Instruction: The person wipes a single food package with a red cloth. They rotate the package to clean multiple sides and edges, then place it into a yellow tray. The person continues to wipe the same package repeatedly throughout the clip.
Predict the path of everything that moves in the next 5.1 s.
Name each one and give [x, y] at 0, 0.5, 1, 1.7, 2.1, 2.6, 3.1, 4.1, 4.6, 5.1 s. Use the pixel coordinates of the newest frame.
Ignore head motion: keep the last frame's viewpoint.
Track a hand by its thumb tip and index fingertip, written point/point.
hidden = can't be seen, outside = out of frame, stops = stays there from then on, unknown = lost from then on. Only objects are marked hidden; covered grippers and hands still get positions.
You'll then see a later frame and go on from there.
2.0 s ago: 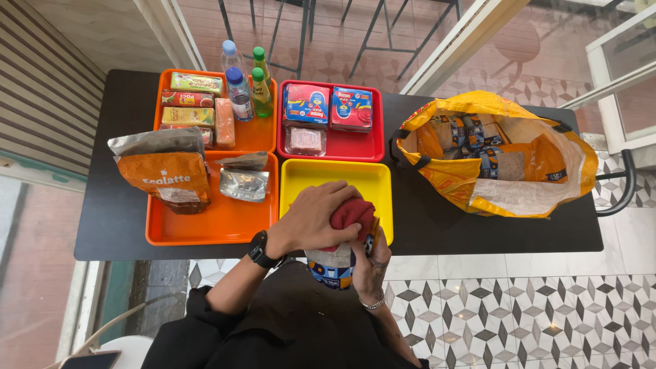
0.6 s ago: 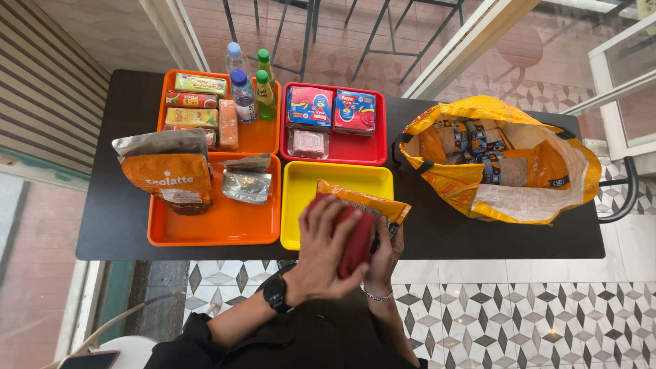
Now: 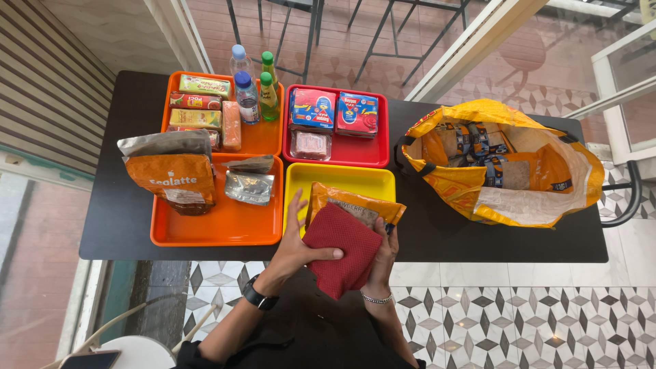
red cloth: [341, 248] [335, 250] [328, 248] [329, 245] [316, 251] [312, 244] [344, 258] [395, 273] [345, 327] outside
orange and blue rice packet: [354, 228] [345, 235] [341, 236] [327, 233] [316, 235] [306, 242] [334, 242] [360, 282] [325, 315] [304, 341]
left hand: [338, 254]/[301, 191] [332, 253]/[322, 211] [325, 247]/[327, 220] [298, 227]/[307, 216] [291, 224]/[296, 210] [283, 236]/[282, 219] [307, 240]/[302, 225] [343, 278]/[334, 265] [307, 318]/[300, 308] [280, 356]/[271, 337]
right hand: [383, 221]/[376, 209] [369, 222]/[379, 209] [298, 300]/[306, 253] [307, 282]/[321, 242] [310, 275]/[315, 242] [301, 269]/[320, 223] [338, 287]/[346, 236] [382, 310]/[403, 250] [346, 368]/[335, 310] outside/[294, 364]

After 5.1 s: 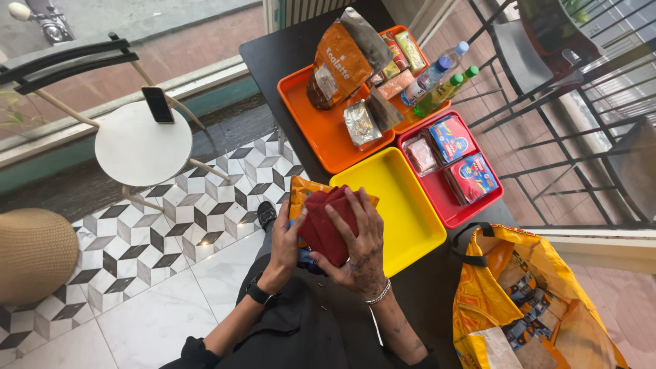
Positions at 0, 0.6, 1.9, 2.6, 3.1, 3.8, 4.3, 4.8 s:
red cloth: [330, 222] [324, 203] [369, 152] [368, 127] [375, 131] [376, 121] [374, 135] [373, 141]
orange and blue rice packet: [322, 222] [303, 218] [343, 159] [345, 147] [342, 146] [337, 147] [335, 152] [335, 155]
left hand: [305, 209]/[306, 198] [290, 205]/[292, 197] [342, 139]/[344, 141] [348, 126]/[349, 127] [347, 124]/[347, 128] [341, 132]/[346, 127] [343, 133]/[351, 132] [344, 137]/[351, 134]
right hand: [310, 250]/[334, 203] [306, 227]/[327, 182] [341, 165]/[383, 138] [342, 137]/[383, 114] [344, 137]/[391, 120] [360, 126]/[396, 111] [355, 143]/[393, 124] [353, 147]/[392, 128]

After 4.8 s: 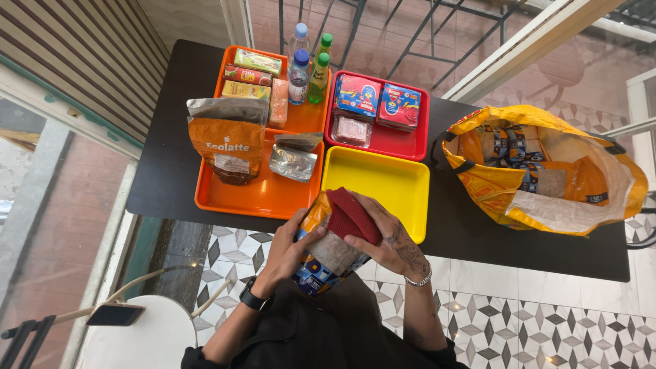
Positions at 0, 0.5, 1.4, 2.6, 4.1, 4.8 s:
red cloth: [352, 216] [347, 222] [347, 228] [414, 190] [427, 172] [412, 178]
orange and blue rice packet: [329, 246] [322, 242] [341, 230] [383, 199] [393, 182] [398, 178]
left hand: [323, 229]/[319, 212] [316, 222]/[312, 211] [322, 216]/[325, 201] [369, 176]/[373, 171] [379, 163]/[377, 156] [372, 158]/[375, 156]
right hand: [344, 238]/[352, 189] [338, 249]/[347, 200] [329, 257]/[341, 217] [400, 206]/[425, 171] [415, 191]/[437, 155] [404, 201]/[417, 163]

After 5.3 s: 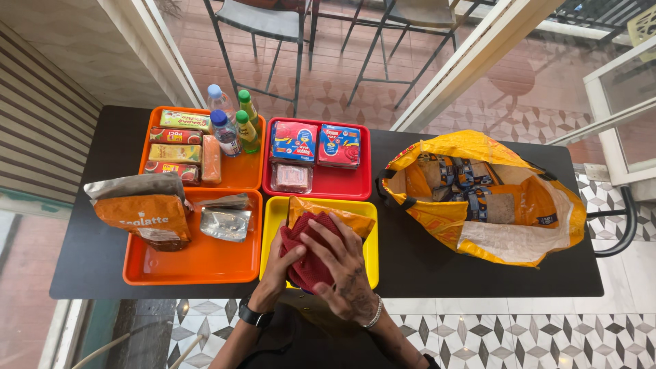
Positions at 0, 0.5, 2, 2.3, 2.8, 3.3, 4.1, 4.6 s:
red cloth: [311, 250] [319, 258] [339, 236] [337, 245] [333, 240] [330, 238] [330, 249] [322, 244]
orange and blue rice packet: [326, 240] [329, 248] [362, 247] [360, 240] [361, 242] [358, 240] [367, 236] [368, 235]
left hand: [303, 246]/[304, 221] [298, 245]/[304, 226] [360, 273]/[351, 219] [355, 286]/[350, 229] [357, 277]/[345, 220] [355, 269]/[339, 215] [353, 282]/[337, 225] [346, 276]/[329, 220]
right hand: [310, 281]/[308, 233] [354, 232]/[357, 214] [370, 237]/[373, 228] [375, 235]/[378, 226] [375, 234]/[379, 226] [375, 232]/[378, 224] [387, 232]/[390, 225] [388, 231]/[392, 223]

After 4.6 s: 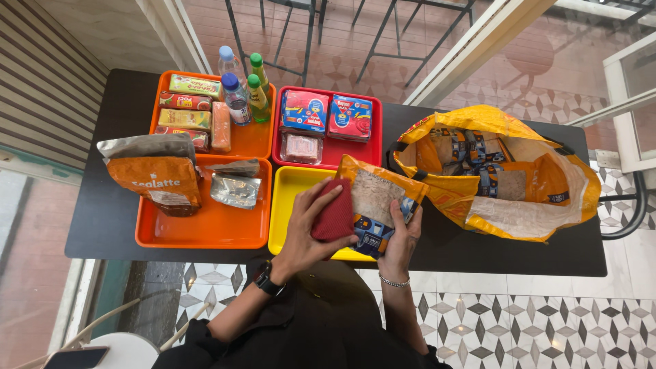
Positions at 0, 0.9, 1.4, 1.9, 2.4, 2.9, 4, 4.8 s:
red cloth: [332, 211] [332, 221] [329, 225] [343, 239] [346, 247] [340, 249] [354, 231] [349, 214]
orange and blue rice packet: [377, 206] [375, 189] [371, 180] [374, 181] [376, 182] [379, 184] [369, 205] [365, 219]
left hand: [355, 243]/[340, 188] [351, 246]/[339, 206] [354, 248]/[331, 208] [360, 266]/[351, 224] [361, 278]/[360, 232] [359, 279]/[352, 234] [360, 263]/[368, 224] [361, 248]/[362, 202]
right hand: [397, 203]/[402, 196] [405, 198]/[397, 183] [400, 190]/[381, 177] [403, 190]/[378, 179] [403, 190]/[384, 179] [406, 191]/[408, 178] [383, 205]/[393, 194] [375, 212]/[382, 199]

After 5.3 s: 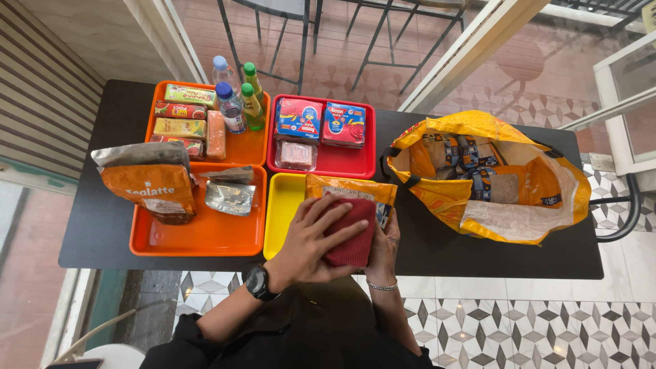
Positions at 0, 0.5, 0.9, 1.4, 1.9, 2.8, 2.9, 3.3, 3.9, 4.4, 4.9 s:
red cloth: [346, 231] [344, 226] [345, 229] [333, 221] [333, 219] [326, 227] [325, 225] [337, 214] [330, 225] [340, 215] [351, 202]
orange and blue rice packet: [353, 215] [349, 216] [348, 216] [346, 217] [336, 214] [337, 219] [333, 221] [320, 222] stops
left hand: [355, 268]/[365, 224] [350, 262]/[360, 217] [354, 267]/[367, 222] [332, 232]/[314, 183] [336, 227]/[305, 187] [305, 214]/[318, 200] [295, 207]/[321, 201] [299, 204]/[305, 197] [295, 201]/[303, 196] [296, 203]/[302, 199] [298, 205]/[302, 202]
right hand: [373, 213]/[376, 200] [370, 210]/[372, 198] [379, 209]/[373, 197] [372, 206]/[370, 196] [344, 224]/[378, 186] [313, 253]/[312, 217] [313, 252]/[317, 212] [319, 243]/[333, 199] [322, 249]/[335, 207] [325, 240]/[344, 200] [334, 220]/[354, 184]

